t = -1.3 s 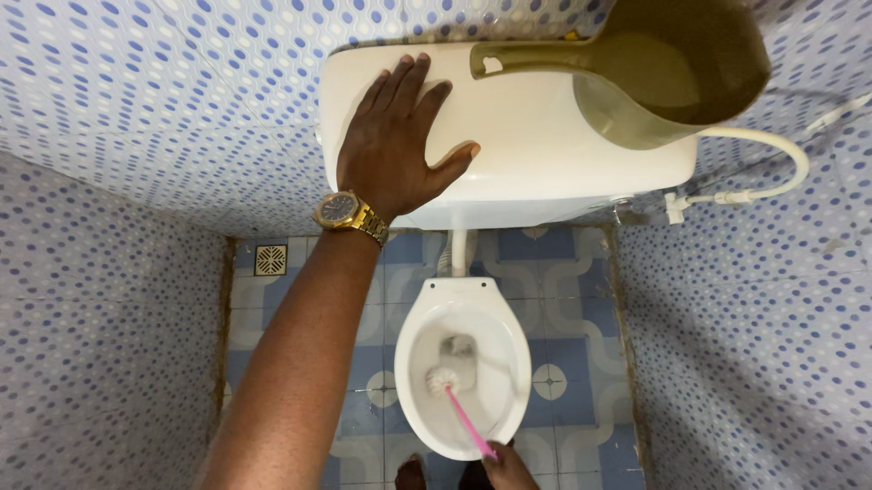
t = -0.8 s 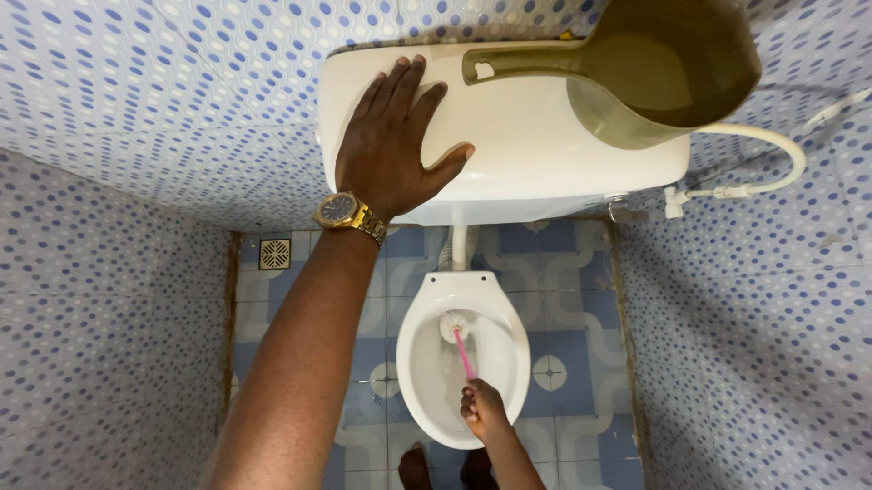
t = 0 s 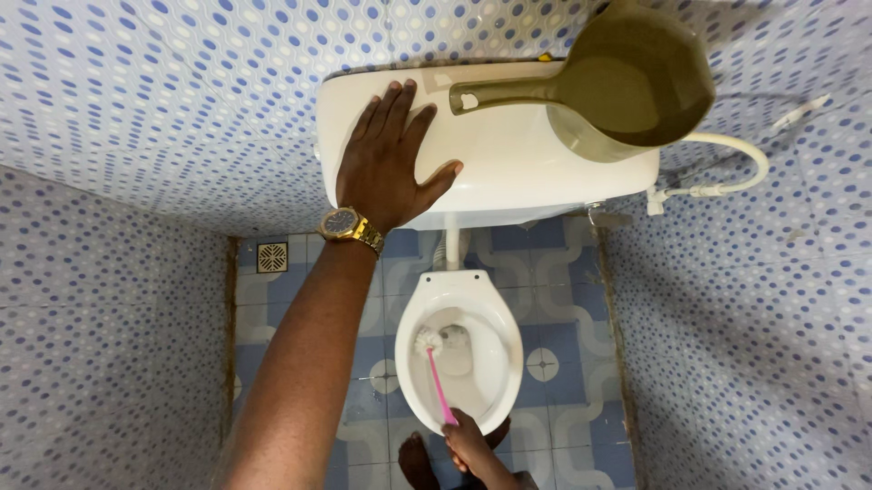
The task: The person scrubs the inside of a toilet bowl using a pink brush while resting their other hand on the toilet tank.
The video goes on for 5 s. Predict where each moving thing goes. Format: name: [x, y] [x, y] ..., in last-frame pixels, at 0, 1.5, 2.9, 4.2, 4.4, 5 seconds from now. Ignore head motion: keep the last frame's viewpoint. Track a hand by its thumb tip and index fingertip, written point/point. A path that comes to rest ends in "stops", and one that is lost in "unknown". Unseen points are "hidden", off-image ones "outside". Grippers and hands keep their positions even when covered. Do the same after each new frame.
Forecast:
pink toilet brush with white bristles: [439, 382] [513, 410] [443, 411] [438, 361] [451, 412] [506, 340]
right hand: [445, 432]/[445, 412] [552, 440]/[541, 424] [439, 443]/[447, 437] [445, 406]/[446, 388] [464, 462]/[459, 440] [540, 366]/[536, 363]

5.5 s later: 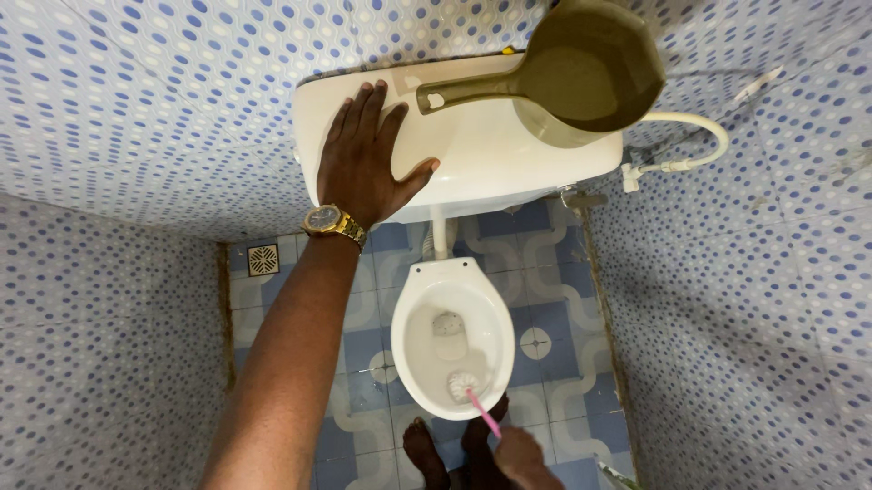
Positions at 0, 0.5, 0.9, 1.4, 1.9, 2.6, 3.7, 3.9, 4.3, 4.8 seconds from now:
pink toilet brush with white bristles: [481, 410] [433, 347] [486, 356] [445, 332] [463, 413] [444, 331] [467, 322] [476, 323] [478, 408] [445, 334]
right hand: [501, 443]/[502, 440] [441, 371]/[436, 370] [495, 372]/[492, 379] [446, 347]/[444, 353] [493, 439]/[489, 430] [465, 360]/[463, 354] [491, 340]/[493, 336] [502, 346]/[504, 341] [498, 431]/[494, 418] [453, 354]/[451, 352]

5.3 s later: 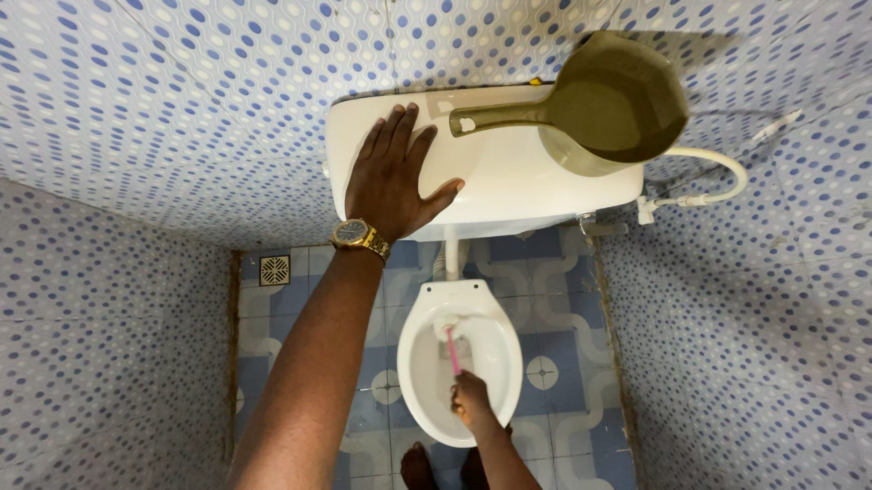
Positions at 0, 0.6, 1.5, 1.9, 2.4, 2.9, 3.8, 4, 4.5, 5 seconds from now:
pink toilet brush with white bristles: [454, 350] [507, 420] [460, 419] [508, 395] [438, 375] [483, 364] [513, 399] [505, 347] [513, 386] [447, 367]
left hand: [459, 183]/[427, 127] [424, 165]/[424, 145] [419, 159]/[420, 144] [454, 174]/[422, 148] [456, 175]/[422, 147] [451, 171]/[421, 143] stops
right hand: [455, 373]/[451, 371] [534, 450]/[528, 432] [469, 460]/[470, 441] [538, 457]/[531, 421] [441, 402]/[439, 384] [481, 377]/[482, 382] [546, 432]/[536, 409] [545, 375]/[531, 361] [546, 419]/[537, 401] [458, 395]/[456, 382]

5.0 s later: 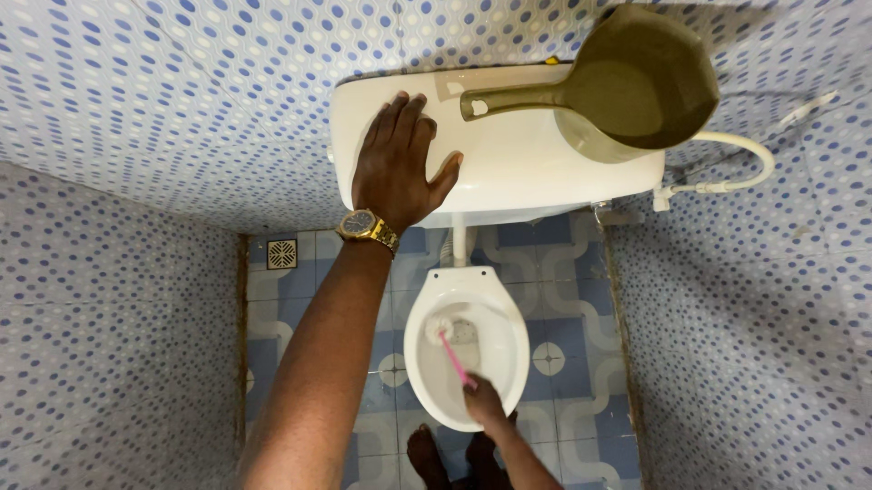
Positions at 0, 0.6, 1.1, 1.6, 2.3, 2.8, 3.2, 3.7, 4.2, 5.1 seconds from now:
pink toilet brush with white bristles: [452, 355] [499, 390] [442, 368] [521, 353] [516, 356] [445, 369] [507, 362] [458, 338] [513, 415] [467, 326]
right hand: [464, 383]/[461, 370] [504, 400]/[501, 414] [446, 394]/[447, 376] [560, 391]/[548, 370] [550, 396]/[541, 382] [454, 394]/[451, 396] [521, 381]/[518, 391] [467, 357]/[460, 357] [549, 446]/[537, 429] [493, 341]/[498, 354]

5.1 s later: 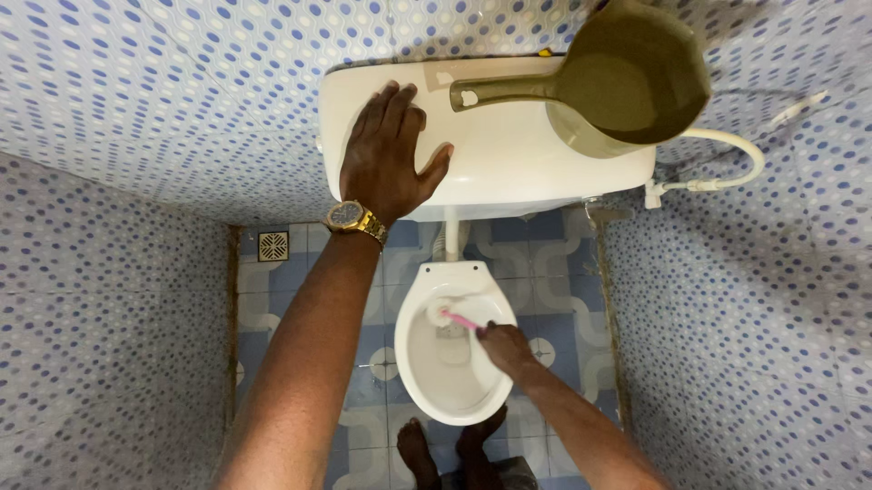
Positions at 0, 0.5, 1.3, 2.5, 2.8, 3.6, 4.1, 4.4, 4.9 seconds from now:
pink toilet brush with white bristles: [459, 320] [479, 417] [481, 341] [469, 315] [497, 351] [476, 331] [443, 332] [445, 397] [488, 340]
right hand: [485, 335]/[490, 348] [502, 455]/[495, 438] [485, 357]/[481, 359] [499, 341]/[492, 335] [530, 391]/[520, 367] [487, 346]/[485, 348] [450, 346]/[448, 348] [464, 430]/[458, 404] [524, 371]/[514, 355]

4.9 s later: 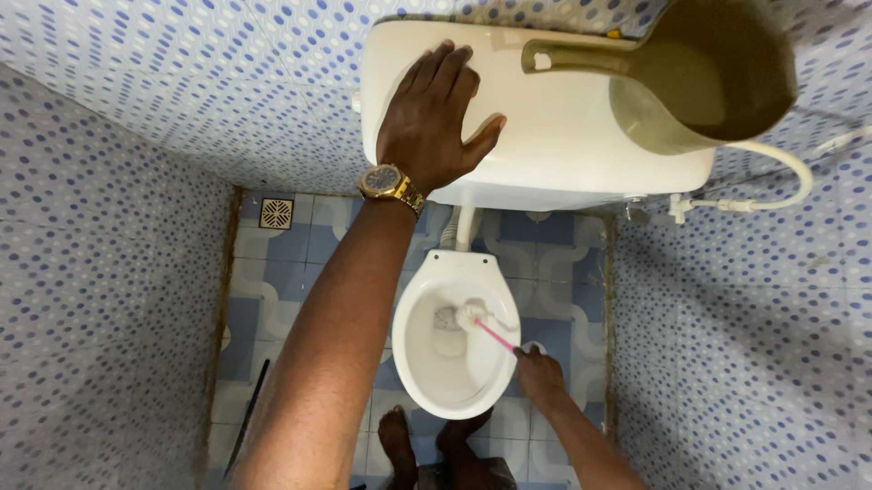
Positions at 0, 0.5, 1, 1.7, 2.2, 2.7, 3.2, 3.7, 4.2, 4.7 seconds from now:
pink toilet brush with white bristles: [493, 335] [468, 327] [458, 348] [445, 338] [437, 363] [501, 382] [436, 388] [488, 331] [455, 318] [465, 409]
right hand: [528, 370]/[518, 352] [487, 345]/[489, 344] [465, 366]/[460, 367] [446, 367]/[448, 354] [440, 405]/[444, 385] [537, 433]/[525, 409] [444, 428]/[442, 412] [502, 348]/[499, 354] [455, 339]/[453, 339] [492, 458]/[484, 432]

